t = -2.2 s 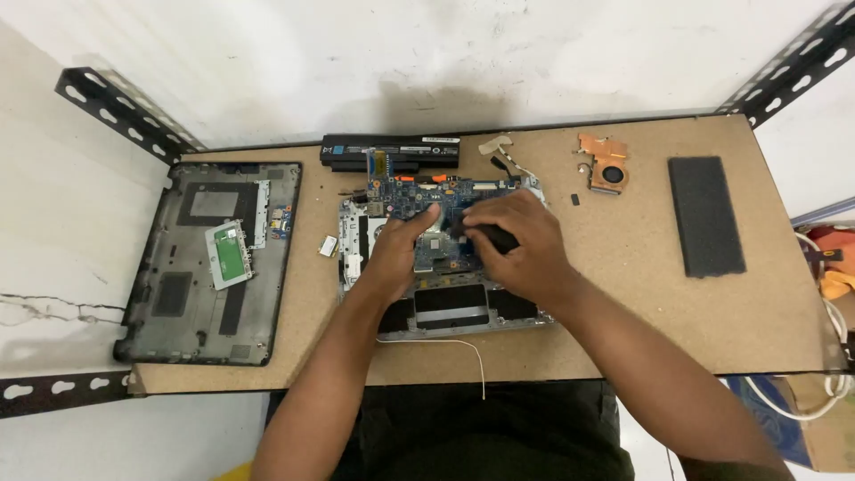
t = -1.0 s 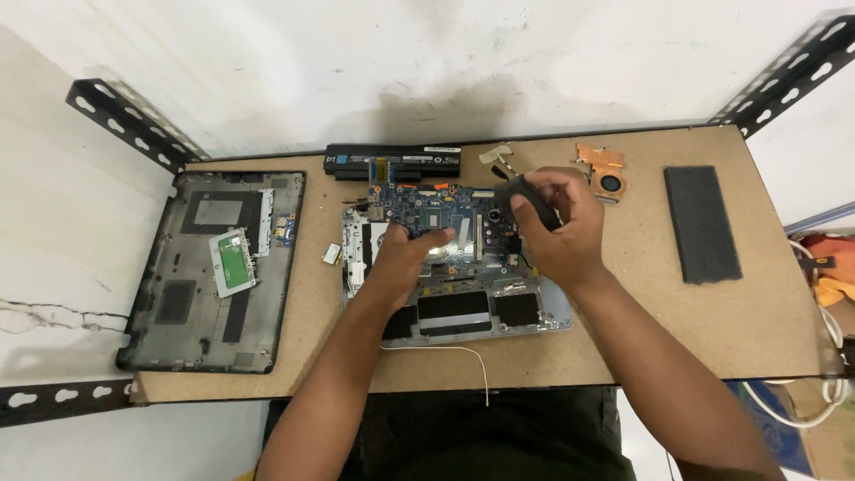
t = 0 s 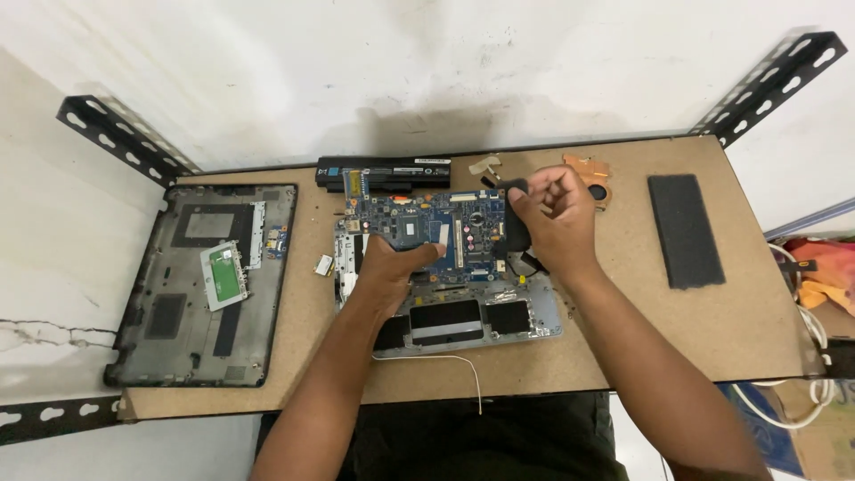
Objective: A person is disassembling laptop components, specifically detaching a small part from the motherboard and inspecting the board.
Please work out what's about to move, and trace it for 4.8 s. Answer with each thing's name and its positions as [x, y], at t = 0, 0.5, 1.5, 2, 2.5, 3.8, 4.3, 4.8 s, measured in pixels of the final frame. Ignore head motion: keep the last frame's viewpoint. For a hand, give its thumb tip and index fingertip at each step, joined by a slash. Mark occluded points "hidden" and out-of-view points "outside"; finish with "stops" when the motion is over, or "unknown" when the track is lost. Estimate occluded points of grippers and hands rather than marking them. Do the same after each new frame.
small crumpled black foam sponge: [516, 214] [512, 240] [519, 199] [531, 199] [525, 209] [536, 197] [520, 205] [530, 190]
left hand: [441, 238]/[400, 264] [441, 240]/[392, 258] [423, 272]/[406, 243] [444, 244]/[426, 266] [434, 250]/[416, 269] [445, 250]/[413, 282] [450, 254]/[414, 278] [436, 264]/[415, 238]
right hand: [513, 191]/[531, 186] [500, 204]/[489, 205] [509, 207]/[516, 194] [524, 196]/[529, 189] [515, 208]/[522, 200] [522, 195]/[538, 186] [506, 206]/[519, 200] [520, 186]/[527, 180]

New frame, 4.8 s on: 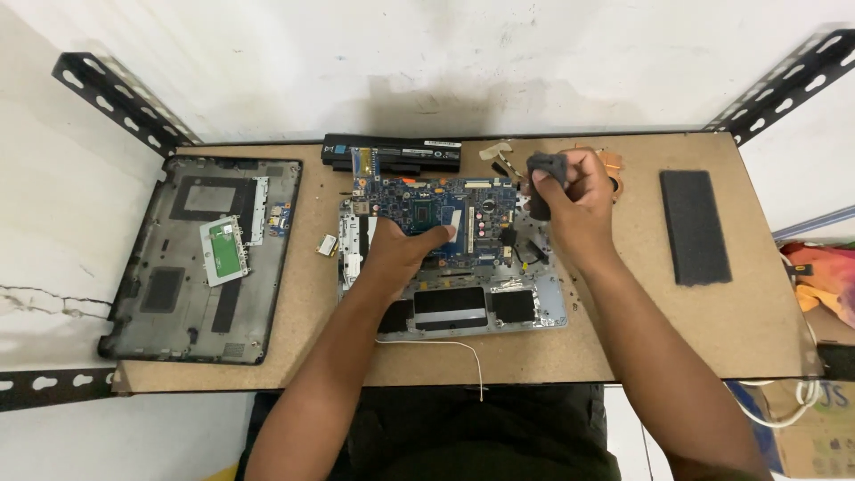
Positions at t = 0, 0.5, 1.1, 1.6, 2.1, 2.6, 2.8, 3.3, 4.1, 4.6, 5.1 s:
small crumpled black foam sponge: [545, 178] [537, 174] [529, 200] [514, 204] [516, 196] [518, 186] [520, 177] [517, 180] [506, 184] [511, 192] [524, 186]
left hand: [442, 250]/[420, 222] [448, 223]/[418, 261] [449, 228]/[412, 269] [447, 247]/[425, 220] [463, 221]/[442, 242] [456, 219]/[430, 250] [453, 245]/[440, 264] [452, 250]/[448, 255] [446, 226]/[421, 266] [453, 244]/[429, 266] [455, 257]/[439, 265]
right hand: [535, 173]/[543, 167] [530, 177]/[531, 167] [539, 182]/[529, 172] [508, 194]/[510, 171] [507, 188]/[517, 171] [519, 172]/[531, 162] [533, 170]/[547, 161] [517, 187]/[523, 158] [525, 178]/[523, 159] [499, 203]/[511, 174] [515, 189]/[521, 167]

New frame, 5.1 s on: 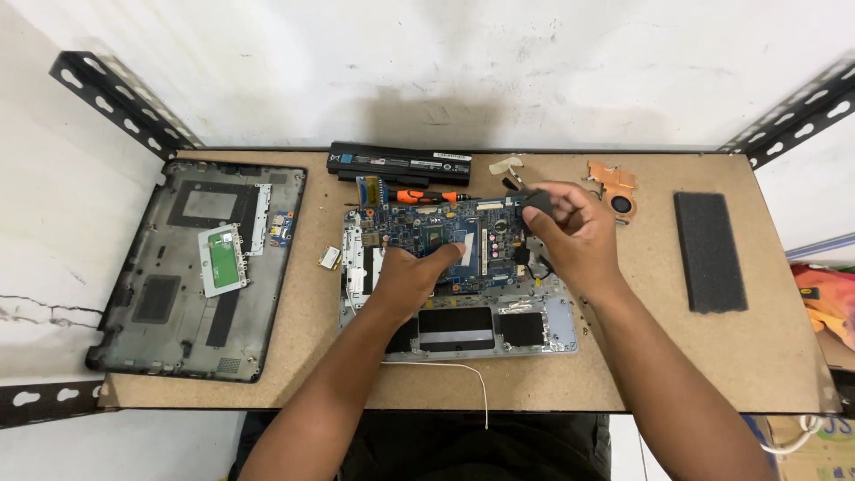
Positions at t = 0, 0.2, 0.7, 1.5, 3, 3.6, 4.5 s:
small crumpled black foam sponge: [536, 207] [537, 194] [536, 202] [561, 182] [538, 212] [518, 231] [469, 269]
left hand: [461, 274]/[443, 283] [461, 274]/[447, 277] [463, 277]/[457, 272] [450, 212]/[439, 211] [434, 218]/[429, 203] [434, 214]/[420, 201] [453, 227]/[459, 236]
right hand: [527, 210]/[533, 187] [543, 195]/[546, 174] [532, 206]/[542, 182] [563, 184]/[577, 166] [523, 213]/[529, 196] [504, 242]/[520, 219] [461, 276]/[446, 263]

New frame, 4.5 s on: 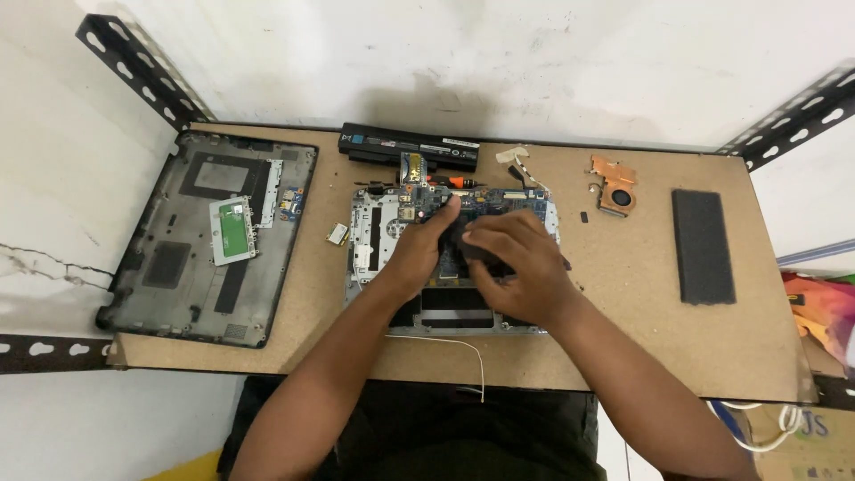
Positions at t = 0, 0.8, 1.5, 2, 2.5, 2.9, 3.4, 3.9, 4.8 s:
blue laptop motherboard: [472, 222] [465, 220] [468, 218] [460, 211] [460, 214] [457, 213] [461, 214] [462, 209] [452, 206]
small crumpled black foam sponge: [480, 246] [478, 247] [493, 228] [489, 237] [498, 223] [486, 239] [495, 227] [454, 249] [577, 195]
left hand: [465, 206]/[468, 218] [463, 206]/[465, 200] [462, 206]/[464, 189] [446, 192]/[441, 171] [454, 196]/[453, 179] [442, 197]/[448, 178] [451, 202]/[455, 181] [439, 194]/[459, 183] [409, 194]/[427, 187]
right hand: [471, 253]/[458, 238] [473, 251]/[463, 237] [485, 230]/[486, 215] [477, 243]/[473, 227] [492, 222]/[496, 207] [477, 242]/[475, 228] [491, 229]/[488, 220] [466, 257]/[457, 252] [562, 196]/[602, 181]

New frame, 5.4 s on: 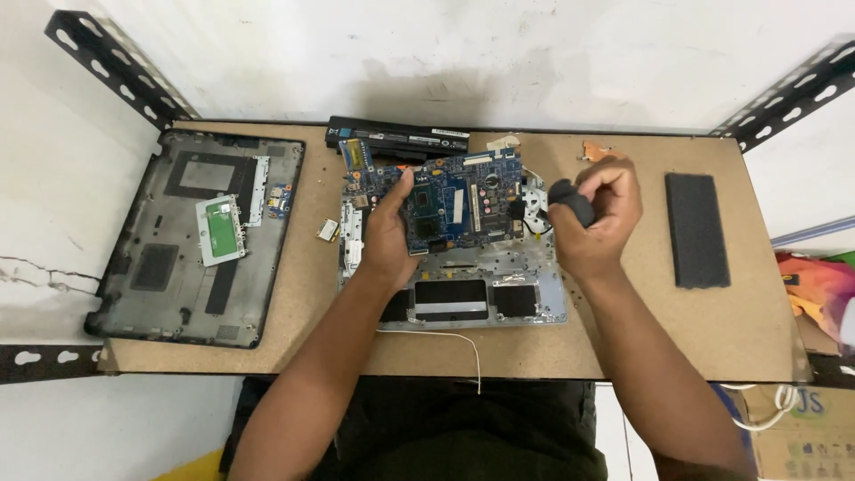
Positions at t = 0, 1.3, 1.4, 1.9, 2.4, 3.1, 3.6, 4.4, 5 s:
small crumpled black foam sponge: [570, 202] [547, 208] [550, 205] [558, 181] [570, 183] [574, 175] [573, 192] [565, 199] [559, 203]
left hand: [406, 175]/[432, 168] [418, 167]/[416, 162] [407, 174]/[417, 166] [407, 175]/[422, 163] [409, 179]/[423, 169] [404, 187]/[416, 171] [409, 181]/[428, 172] [409, 188]/[422, 172] [416, 189]/[423, 171]
right hand: [561, 199]/[589, 199] [511, 205]/[519, 200] [513, 197]/[522, 193] [528, 192]/[562, 163] [557, 176]/[571, 173] [550, 174]/[582, 156] [522, 195]/[539, 193] [525, 200]/[540, 197] [522, 195]/[532, 195]

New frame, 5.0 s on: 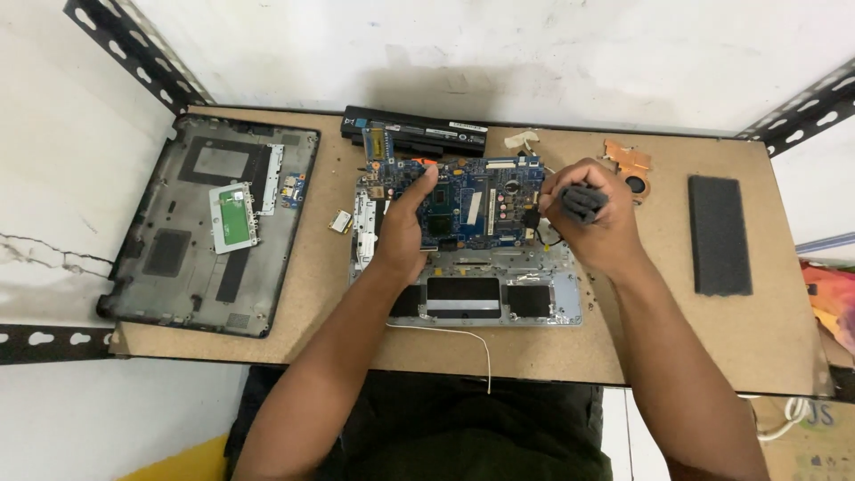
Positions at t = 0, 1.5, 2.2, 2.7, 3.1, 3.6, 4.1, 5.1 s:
blue laptop motherboard: [456, 198] [437, 183] [443, 184] [436, 179] [444, 184] [447, 183] [447, 186] [440, 186]
small crumpled black foam sponge: [580, 203] [588, 182] [596, 178] [603, 177] [581, 196] [597, 183] [603, 181] [605, 178]
left hand: [432, 183]/[439, 165] [406, 163]/[423, 156] [410, 164]/[431, 161] [397, 169]/[412, 164] [419, 176]/[426, 165] [419, 183]/[424, 174] stops
right hand: [542, 194]/[553, 194] [557, 177]/[551, 175] [550, 182]/[557, 172] [558, 184]/[570, 167] [539, 207]/[540, 185] [582, 171]/[560, 148] [569, 169]/[565, 163] [565, 166]/[567, 162]

